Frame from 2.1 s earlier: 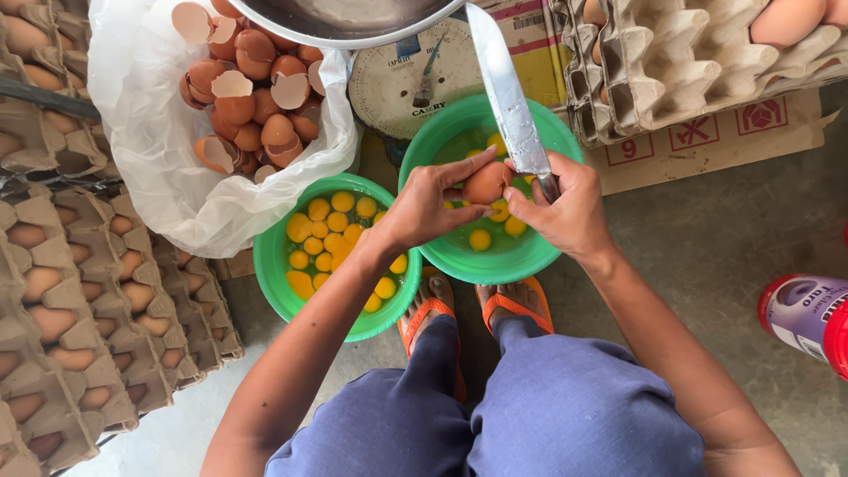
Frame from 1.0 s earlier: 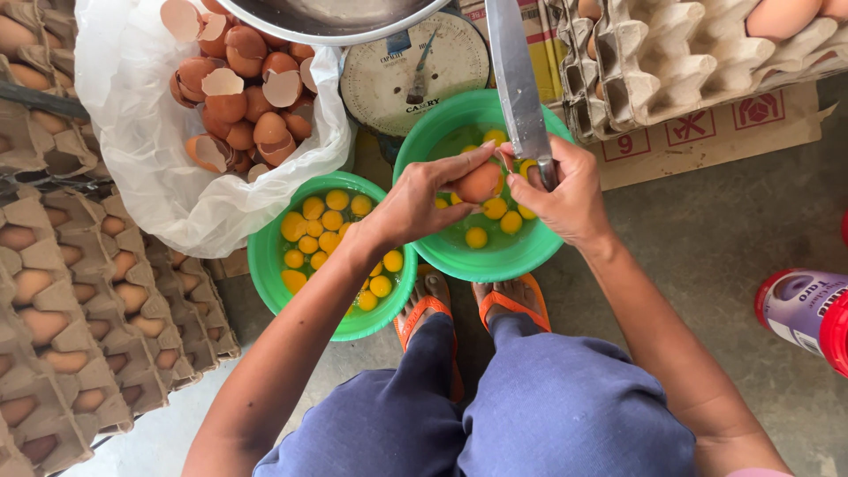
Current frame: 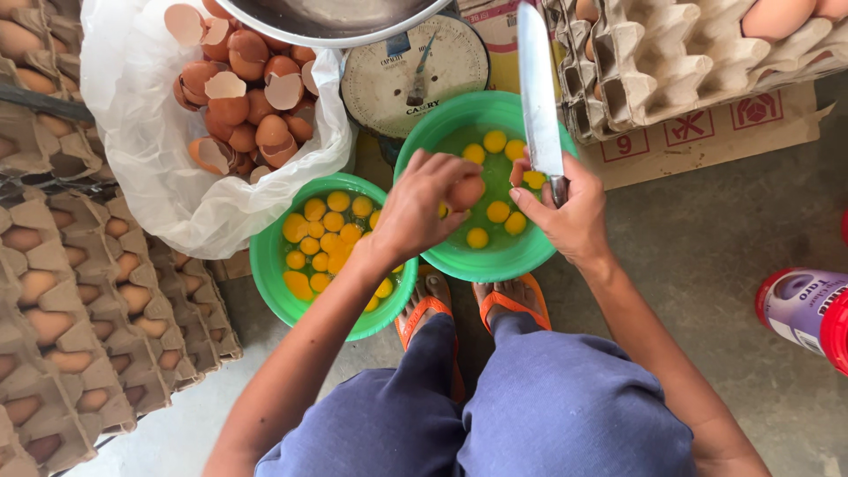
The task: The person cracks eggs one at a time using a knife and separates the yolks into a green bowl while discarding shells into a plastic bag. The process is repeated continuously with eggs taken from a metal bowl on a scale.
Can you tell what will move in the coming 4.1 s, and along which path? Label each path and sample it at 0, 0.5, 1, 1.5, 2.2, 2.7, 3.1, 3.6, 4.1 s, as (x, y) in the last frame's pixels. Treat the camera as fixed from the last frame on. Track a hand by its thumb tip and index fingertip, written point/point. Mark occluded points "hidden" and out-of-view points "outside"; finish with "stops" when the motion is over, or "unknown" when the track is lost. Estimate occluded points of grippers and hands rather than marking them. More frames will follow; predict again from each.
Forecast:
large kitchen knife: (541, 106) (528, 98) (653, 71) (633, 67) (513, 140) (515, 98) (518, 114) (521, 126) (558, 113)
brown egg: (465, 189) (443, 186) hidden hidden hidden hidden hidden hidden hidden
brown egg: hidden hidden outside outside (473, 143) (485, 176) (493, 177) (485, 177) (395, 149)
left hand: (461, 214)/(471, 176) (451, 219)/(435, 160) outside outside (469, 168)/(467, 120) (480, 181)/(488, 151) (489, 185)/(490, 153) (493, 202)/(495, 152) (401, 178)/(397, 135)
right hand: (514, 193)/(524, 153) (495, 205)/(510, 139) (574, 167)/(600, 106) (563, 171)/(584, 115) (553, 200)/(553, 144) (499, 187)/(512, 151) (512, 196)/(515, 159) (512, 198)/(516, 153) (529, 191)/(538, 154)

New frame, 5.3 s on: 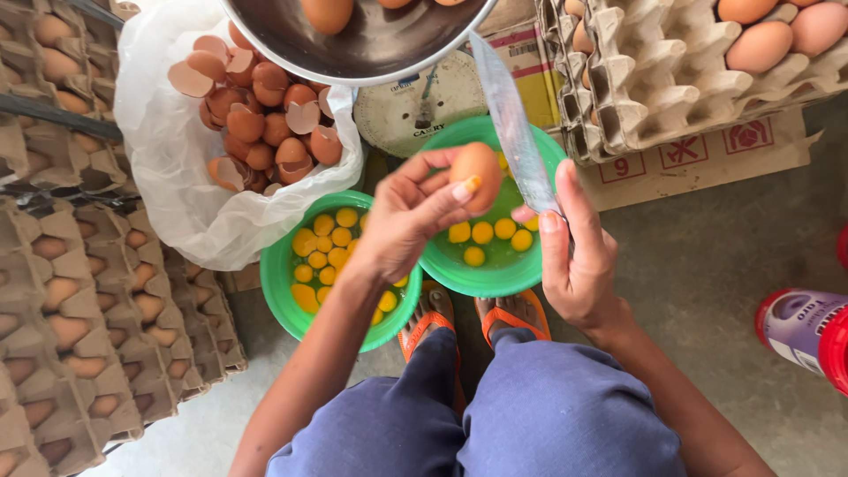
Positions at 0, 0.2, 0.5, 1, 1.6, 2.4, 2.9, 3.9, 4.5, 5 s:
large kitchen knife: (519, 143) (547, 146) (541, 141) (523, 148) (549, 140) (609, 141) (616, 139) (540, 148) (522, 148) (537, 152)
brown egg: (476, 174) (492, 181) (500, 189) (505, 206) (504, 201) (250, 133) hidden hidden hidden hidden
brown egg: hidden hidden hidden hidden hidden (325, 16) (392, 84) (494, 186) (501, 210) (502, 207)
left hand: (463, 184)/(465, 150) (480, 192)/(485, 164) (488, 197)/(499, 170) (510, 211)/(517, 197) (508, 225)/(515, 170) (279, 142)/(224, 87) unknown
right hand: (556, 218)/(572, 165) (563, 226)/(572, 178) (554, 208)/(572, 155) (516, 226)/(523, 195) (529, 218)/(532, 183) (569, 213)/(583, 174) (575, 214)/(590, 177) (553, 215)/(567, 163) (512, 230)/(525, 199) (528, 225)/(533, 187)

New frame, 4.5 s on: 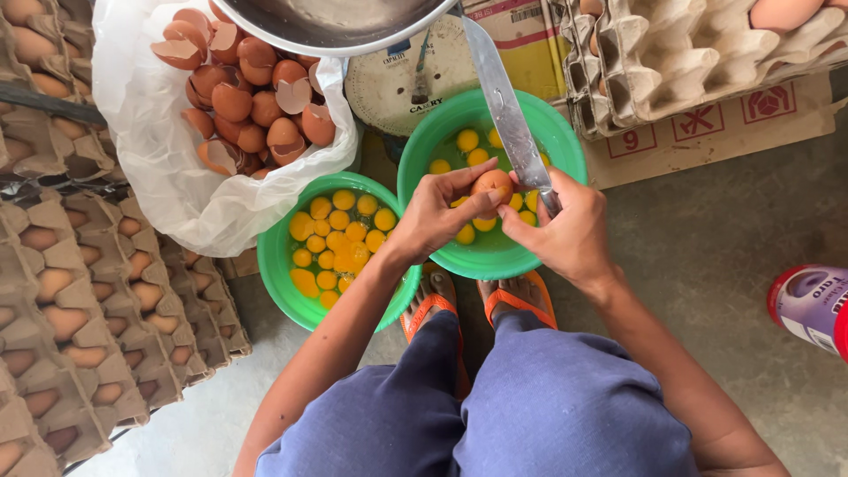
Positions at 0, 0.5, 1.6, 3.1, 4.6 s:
large kitchen knife: (511, 122) (528, 126) (600, 121) (520, 121) (555, 126)
brown egg: hidden hidden hidden (497, 183) (479, 184)
left hand: (492, 196)/(494, 160) (496, 214)/(501, 149) outside (481, 183)/(499, 156) (456, 205)/(468, 162)
right hand: (503, 210)/(516, 177) (520, 204)/(524, 164) (554, 193)/(579, 153) (512, 194)/(526, 165) (536, 202)/(534, 171)

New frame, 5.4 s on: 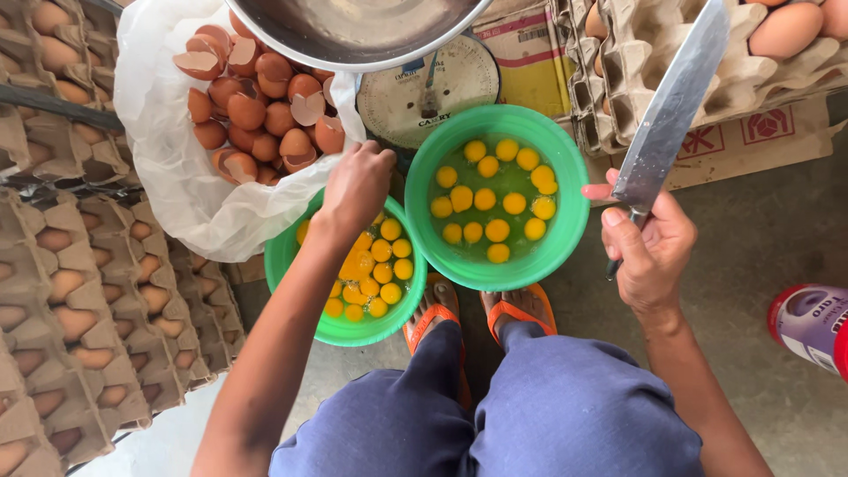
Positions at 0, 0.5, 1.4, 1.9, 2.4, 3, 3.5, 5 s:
large kitchen knife: (659, 139) (665, 138) (649, 137) (637, 146) (620, 152) (532, 159) (532, 141) (571, 140)
brown egg: hidden hidden hidden outside outside (491, 187) (499, 202) (459, 190)
left hand: (386, 173)/(389, 169) (387, 163)/(390, 164) (279, 148)/(275, 134) unknown
right hand: (609, 214)/(614, 177) (612, 216)/(619, 177) (602, 217)/(606, 179) (598, 220)/(602, 184) (602, 221)/(594, 194) (565, 232)/(572, 188) (516, 214)/(526, 182) (545, 211)/(557, 174)

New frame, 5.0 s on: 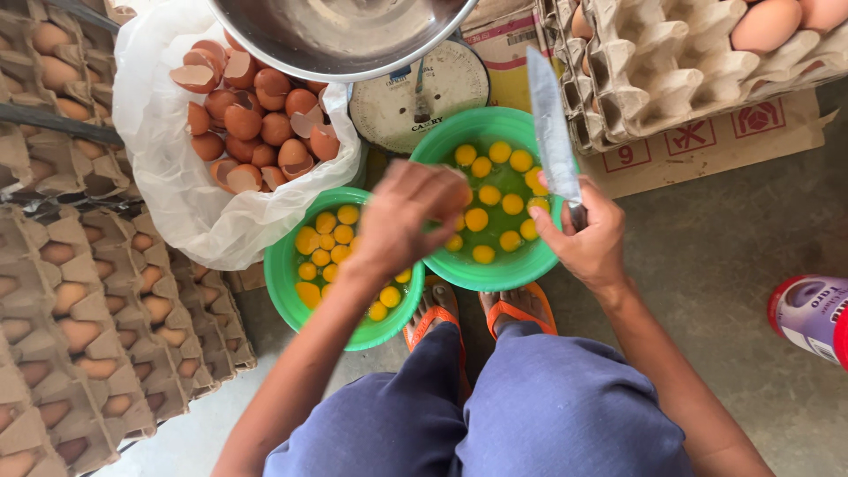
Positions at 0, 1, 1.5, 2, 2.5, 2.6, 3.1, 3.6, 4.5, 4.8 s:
large kitchen knife: (556, 143) (562, 144) (503, 156) (514, 133) (510, 146) (512, 144) (530, 165) (569, 130) (604, 126) (544, 138)
brown egg: hidden hidden (475, 180) (487, 199) (491, 204) (491, 202) (498, 201) (462, 207) hidden hidden
left hand: (448, 220)/(455, 180) (320, 8)/outside (462, 185)/(470, 152) (480, 199)/(492, 173) (491, 215)/(496, 175) (491, 218)/(497, 172) (488, 234)/(516, 190) (439, 222)/(454, 177) unknown
right hand: (534, 213)/(544, 177) (553, 205)/(552, 175) (541, 220)/(536, 175) (499, 208)/(514, 180) (509, 220)/(515, 190) (515, 220)/(518, 183) (524, 213)/(535, 186) (522, 214)/(538, 177) (558, 200)/(574, 165) (567, 210)/(573, 161)

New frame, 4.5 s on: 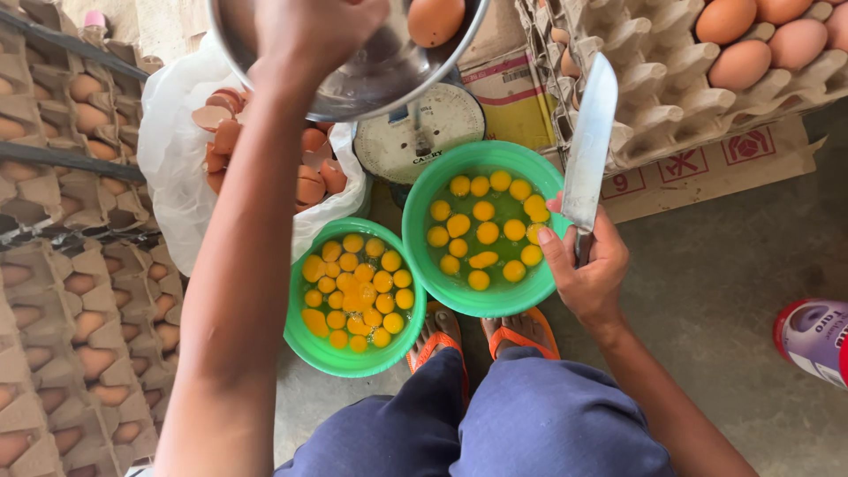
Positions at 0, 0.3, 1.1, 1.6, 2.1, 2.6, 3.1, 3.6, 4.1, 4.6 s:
large kitchen knife: (587, 162) (528, 175) (509, 175) (504, 182) (515, 179) (559, 167) (570, 162) (561, 165) (506, 172) (509, 163)
brown egg: hidden (432, 161) (481, 230) (488, 240) (487, 232) (397, 208) hidden hidden hidden hidden
brown egg: hidden hidden hidden hidden hidden hidden hidden outside (460, 198) (484, 223)
right hand: (546, 231)/(560, 198) (553, 242)/(556, 197) (500, 243)/(507, 214) (502, 256)/(509, 236) (511, 250)/(512, 219) (537, 237)/(544, 206) (541, 235)/(549, 204) (551, 227)/(551, 199) (537, 247)/(539, 198) (496, 238)/(510, 207)

